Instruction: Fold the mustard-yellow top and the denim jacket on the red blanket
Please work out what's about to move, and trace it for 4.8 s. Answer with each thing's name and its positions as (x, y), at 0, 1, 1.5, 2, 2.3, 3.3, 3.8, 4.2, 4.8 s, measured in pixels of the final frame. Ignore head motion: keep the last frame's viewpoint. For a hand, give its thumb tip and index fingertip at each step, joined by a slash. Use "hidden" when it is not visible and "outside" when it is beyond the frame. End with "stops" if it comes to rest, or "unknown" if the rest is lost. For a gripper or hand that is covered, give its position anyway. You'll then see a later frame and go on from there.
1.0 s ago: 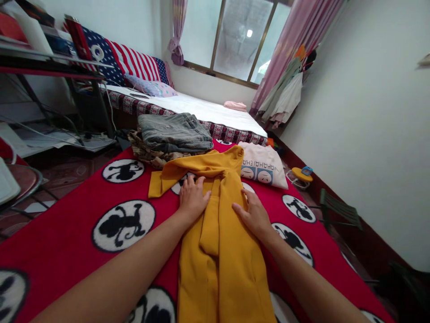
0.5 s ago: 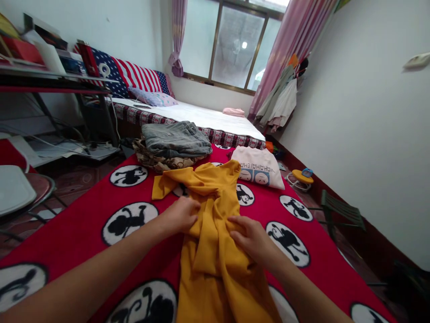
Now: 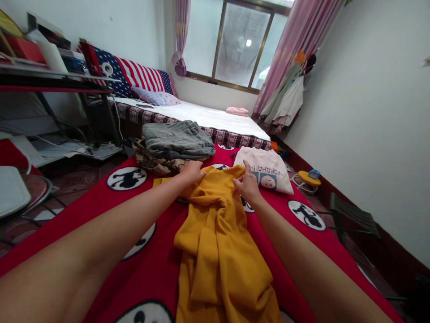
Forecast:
mustard-yellow top: (218, 233) (217, 238) (217, 246) (214, 253) (216, 244) (218, 243) (217, 243) (216, 243) (213, 241)
right hand: (234, 180)/(241, 164) (241, 239)/(231, 234) (254, 264)/(243, 271) (246, 228)/(239, 219) (238, 199)/(239, 195) (241, 209)/(249, 221) (242, 216)/(250, 222) (242, 218)/(248, 221) (239, 216)/(243, 218)

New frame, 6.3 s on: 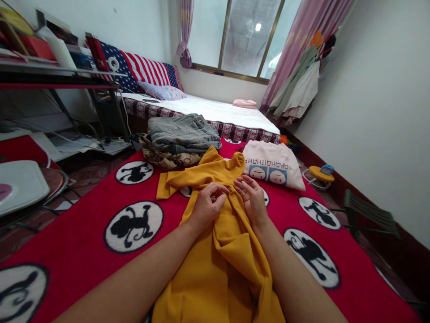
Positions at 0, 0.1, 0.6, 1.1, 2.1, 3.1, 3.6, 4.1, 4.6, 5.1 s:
mustard-yellow top: (219, 237) (219, 237) (219, 237) (219, 237) (222, 233) (230, 227) (227, 225) (226, 231) (227, 233) (229, 235)
left hand: (225, 195)/(229, 194) (226, 196)/(230, 195) (226, 195)/(230, 195) (225, 195)/(229, 195) (218, 204)/(230, 203) (219, 201)/(231, 201) (198, 186)/(199, 176) (201, 186)/(200, 176) (199, 186)/(199, 177) (192, 186)/(196, 176)
right hand: (241, 183)/(245, 178) (240, 187)/(245, 177) (243, 195)/(248, 197) (244, 194)/(248, 197) (210, 175)/(206, 158) (290, 193)/(304, 183) (207, 283)/(200, 248) (284, 202)/(288, 194) outside/(182, 286) (187, 298)/(182, 298)

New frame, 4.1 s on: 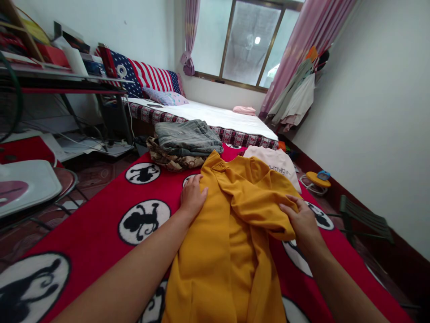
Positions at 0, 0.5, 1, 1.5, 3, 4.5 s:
left hand: (205, 187)/(203, 178) (202, 187)/(203, 179) (197, 187)/(200, 178) (214, 182)/(215, 176) (211, 163)/(216, 161) (219, 205)/(217, 189)
right hand: (282, 203)/(285, 195) (183, 313)/(189, 276) (195, 285)/(191, 285) (258, 208)/(261, 198) (251, 173)/(252, 172) (273, 216)/(271, 203)

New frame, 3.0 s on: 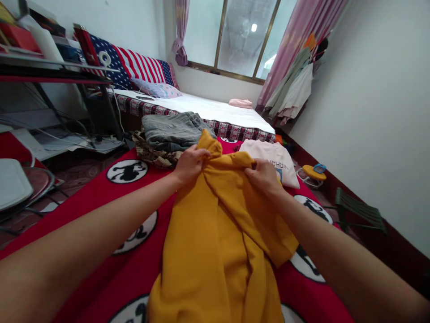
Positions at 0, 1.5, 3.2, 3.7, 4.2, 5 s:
mustard-yellow top: (220, 226) (219, 229) (221, 212) (217, 213) (216, 215) (211, 221)
left hand: (203, 158)/(209, 156) (212, 204)/(210, 186) (224, 158)/(221, 159) (203, 157)/(203, 151) (212, 171)/(209, 161) (205, 176)/(204, 174)
right hand: (246, 168)/(248, 166) (270, 213)/(268, 199) (153, 263)/(161, 255) (155, 259)/(162, 247) (153, 267)/(160, 256) (219, 186)/(219, 181)

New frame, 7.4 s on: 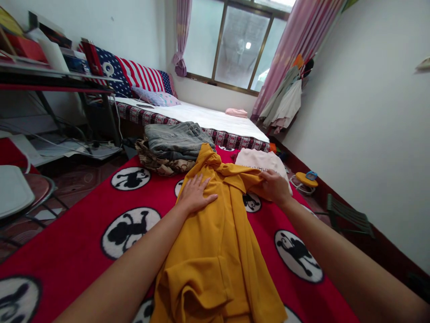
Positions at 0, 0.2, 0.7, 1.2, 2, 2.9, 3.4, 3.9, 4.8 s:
mustard-yellow top: (214, 229) (214, 229) (208, 232) (212, 232) (210, 226) (209, 234) (209, 248) (212, 250) (215, 239)
left hand: (216, 195)/(209, 178) (215, 192)/(208, 179) (177, 171)/(171, 159) (204, 185)/(196, 169) (184, 171)/(188, 166) (199, 187)/(189, 167) (183, 218)/(186, 213) (226, 237)/(234, 238) (200, 187)/(195, 192)

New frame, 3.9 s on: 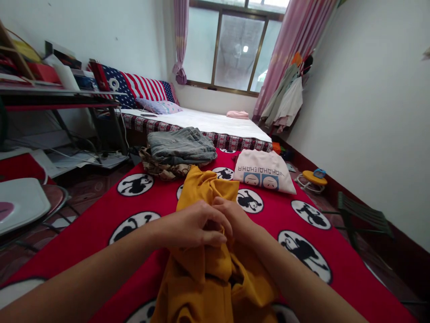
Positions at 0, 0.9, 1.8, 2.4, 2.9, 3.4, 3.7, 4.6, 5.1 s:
mustard-yellow top: (212, 251) (218, 242) (214, 242) (215, 246) (214, 242) (204, 244) (208, 245) (202, 251) (203, 254)
left hand: (224, 238)/(232, 239) (201, 190)/(196, 195) (191, 188)/(190, 178) (190, 187)/(191, 180) (194, 187)/(192, 178) (186, 185)/(191, 177) (218, 205)/(221, 196) (206, 205)/(210, 183) (206, 197)/(202, 182)
right hand: (212, 222)/(207, 218) (235, 198)/(232, 187) (208, 177)/(214, 173) (194, 199)/(190, 190) (181, 317)/(175, 298) outside/(168, 318) (261, 224)/(251, 210) (222, 215)/(223, 217) (239, 306)/(232, 311)

